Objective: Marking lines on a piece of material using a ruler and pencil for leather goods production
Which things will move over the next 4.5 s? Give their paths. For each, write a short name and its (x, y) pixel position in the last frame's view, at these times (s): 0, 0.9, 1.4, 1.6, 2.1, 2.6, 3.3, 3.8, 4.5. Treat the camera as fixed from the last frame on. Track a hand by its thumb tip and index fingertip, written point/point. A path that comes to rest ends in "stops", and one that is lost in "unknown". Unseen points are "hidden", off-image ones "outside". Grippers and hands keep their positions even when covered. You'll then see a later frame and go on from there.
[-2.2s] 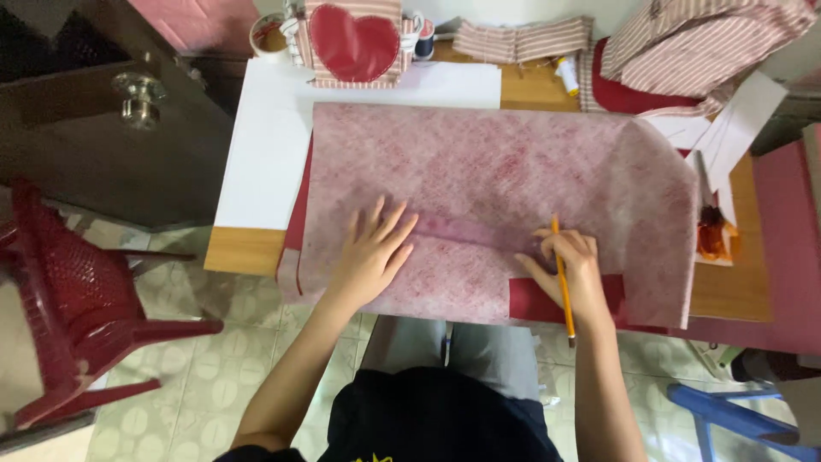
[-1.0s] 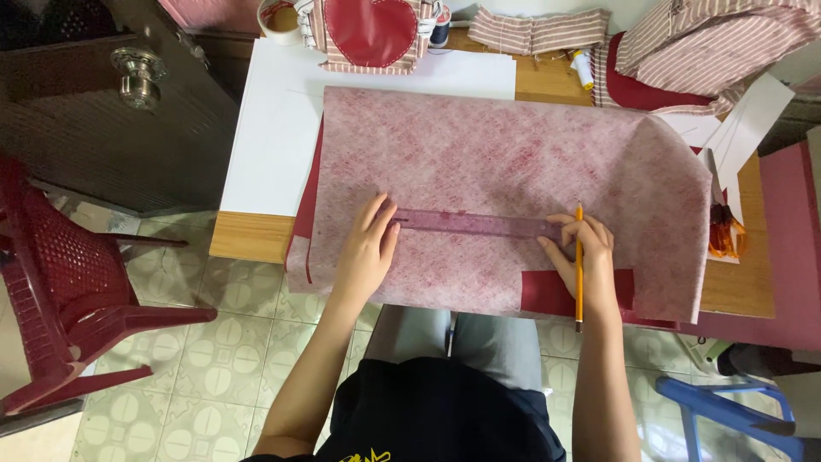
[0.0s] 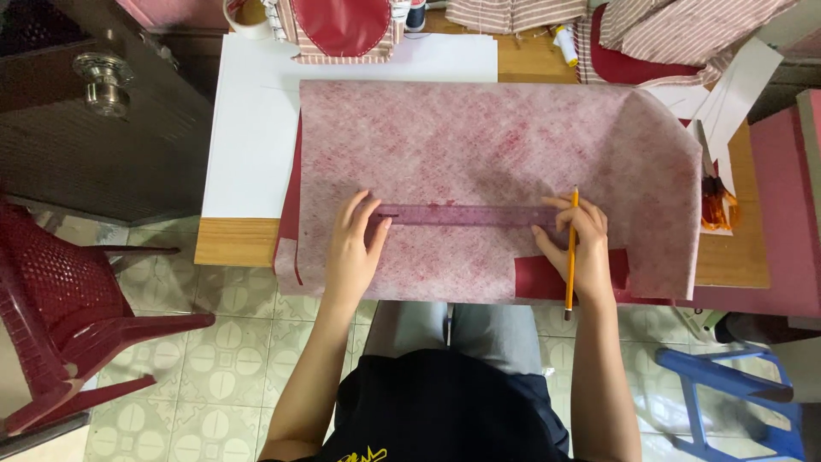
orange pencil: (572, 253) (563, 208) (522, 169) (520, 183) (511, 183) (509, 183) (564, 190) (575, 146) (545, 154)
left hand: (389, 221)/(381, 200) (390, 221)/(385, 205) (389, 222)/(384, 205) (389, 223)/(384, 205) (388, 223)/(383, 205) (388, 223)/(382, 204) (390, 223)/(384, 206) (390, 193)/(381, 172) (444, 157)/(451, 110)
right hand: (535, 230)/(557, 234) (534, 166)/(528, 170) (457, 158)/(465, 181) (461, 168)/(470, 182) (461, 171)/(468, 186) (460, 173)/(468, 188) (520, 140)/(514, 167) (524, 107)/(522, 128) (494, 134)/(505, 127)

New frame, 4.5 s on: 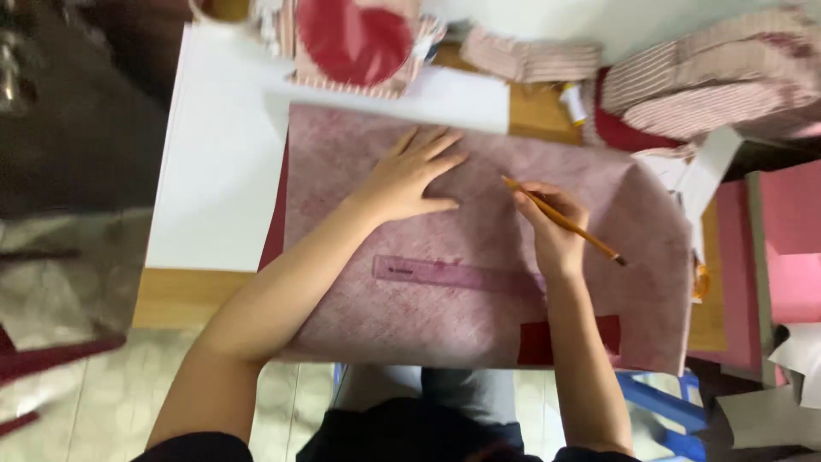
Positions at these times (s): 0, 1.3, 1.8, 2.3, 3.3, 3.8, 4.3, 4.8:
orange pencil: (563, 221) (484, 294) (565, 299) (612, 287) (615, 291) (560, 315) (569, 302) (572, 300)
clear purple ruler: (475, 277) (484, 285) (483, 286) (484, 290) (491, 276) (489, 274) (497, 268) (499, 266)
left hand: (454, 208)/(465, 158) (403, 259)/(457, 184) (408, 285)/(455, 183) (407, 281)/(455, 182) (422, 256)/(455, 184) (426, 256)/(456, 183) stops
right hand: (510, 191)/(521, 184) (443, 258)/(452, 260) (536, 256)/(527, 274) (590, 254)/(596, 265) (625, 274)/(591, 255) (537, 281)/(546, 286) (540, 273)/(566, 285) (549, 269)/(570, 286)

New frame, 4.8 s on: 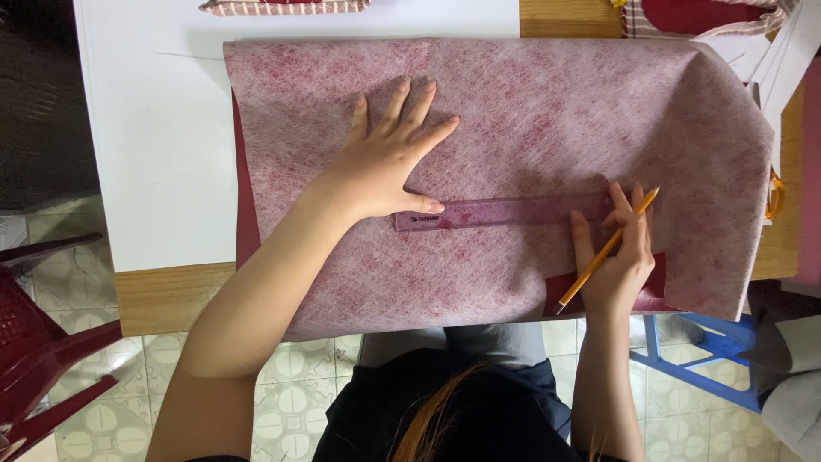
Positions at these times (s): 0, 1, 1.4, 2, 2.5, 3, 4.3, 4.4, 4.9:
orange pencil: (608, 249) (610, 250) (629, 259) (569, 203) (555, 199) (554, 199) (629, 231) (654, 244) (703, 254)
right hand: (579, 213)/(606, 233) (589, 213)/(606, 231) (621, 223)/(614, 222) (477, 169)/(483, 195) (481, 173)/(483, 201) (482, 172)/(489, 204) (584, 153)/(567, 183) (623, 163)/(603, 186) (699, 178)/(668, 202)

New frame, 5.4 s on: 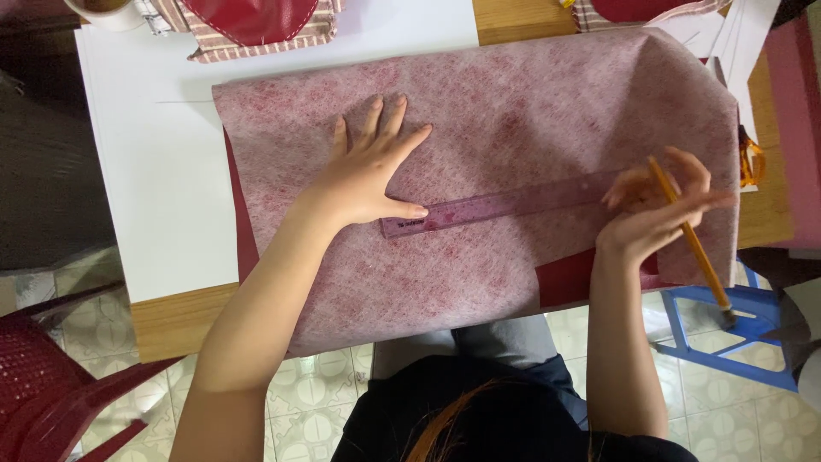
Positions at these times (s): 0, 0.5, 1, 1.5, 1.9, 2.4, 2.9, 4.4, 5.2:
orange pencil: (690, 239) (610, 265) (608, 264) stops
right hand: (726, 208)/(663, 157) (597, 205)/(604, 218) (599, 203)/(598, 207) stops

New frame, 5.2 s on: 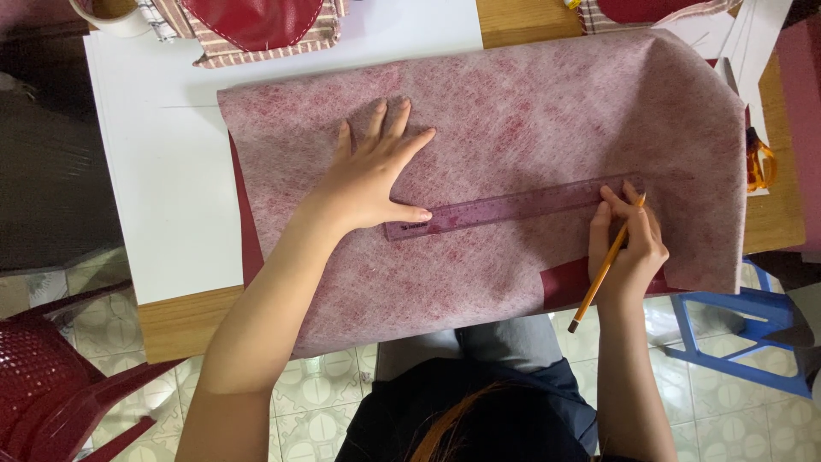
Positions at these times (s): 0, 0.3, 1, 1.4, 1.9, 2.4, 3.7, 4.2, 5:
orange pencil: (608, 263) (607, 262) (607, 263) (684, 214) (683, 173) (697, 278) (756, 340) (742, 320) (678, 240)
clear purple ruler: (513, 207) (512, 206) (513, 206) (517, 206) (506, 207) (493, 205) (497, 218) stops
red leather sheet with mottled pink backing: (490, 191) (490, 191) (490, 191) (490, 191) (468, 196) (464, 194) (506, 197) (498, 194) (477, 196)
left hand: (429, 221)/(430, 130) (429, 221)/(429, 130) (430, 222)/(430, 132) (425, 219)/(433, 130) (422, 219)/(430, 131) (409, 218)/(421, 130) (809, 105)/(728, 114) (798, 98)/(710, 114) (759, 87)/(724, 92)
right hand: (605, 204)/(604, 207) (605, 203)/(603, 209) (604, 203)/(603, 212) (678, 156)/(751, 107) (660, 137)/(701, 143) (669, 240)/(714, 237) (722, 279)/(772, 302) (735, 266)/(756, 271) (652, 215)/(687, 214)

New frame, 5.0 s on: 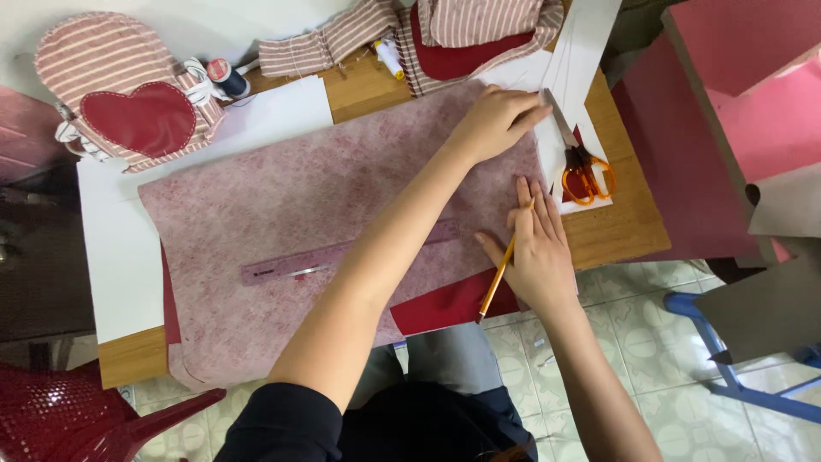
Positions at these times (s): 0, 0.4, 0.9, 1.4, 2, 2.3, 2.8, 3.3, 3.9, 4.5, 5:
orange pencil: (507, 258) (504, 260) (506, 263) (553, 198) (532, 106) (616, 76) (605, 138) (595, 195) (503, 104) (532, 105) (525, 111)
left hand: (551, 114)/(544, 120) (518, 89)/(525, 63) (513, 146)/(486, 89) (518, 148)/(491, 90) (516, 144)/(491, 87) (514, 141)/(486, 84) (513, 147)/(485, 90) (514, 152)/(486, 92) (516, 149)/(487, 88) (477, 129)/(491, 83) (463, 116)/(469, 105)
right hand: (477, 238)/(512, 233) (479, 237)/(510, 229) (477, 239)/(511, 231) (535, 150)/(547, 138) (508, 86)/(511, 79) (562, 34)/(572, 25) (559, 62)/(585, 66) (533, 107)/(555, 94) (499, 117)/(514, 93) (484, 104)/(516, 98) (479, 87)/(487, 92)

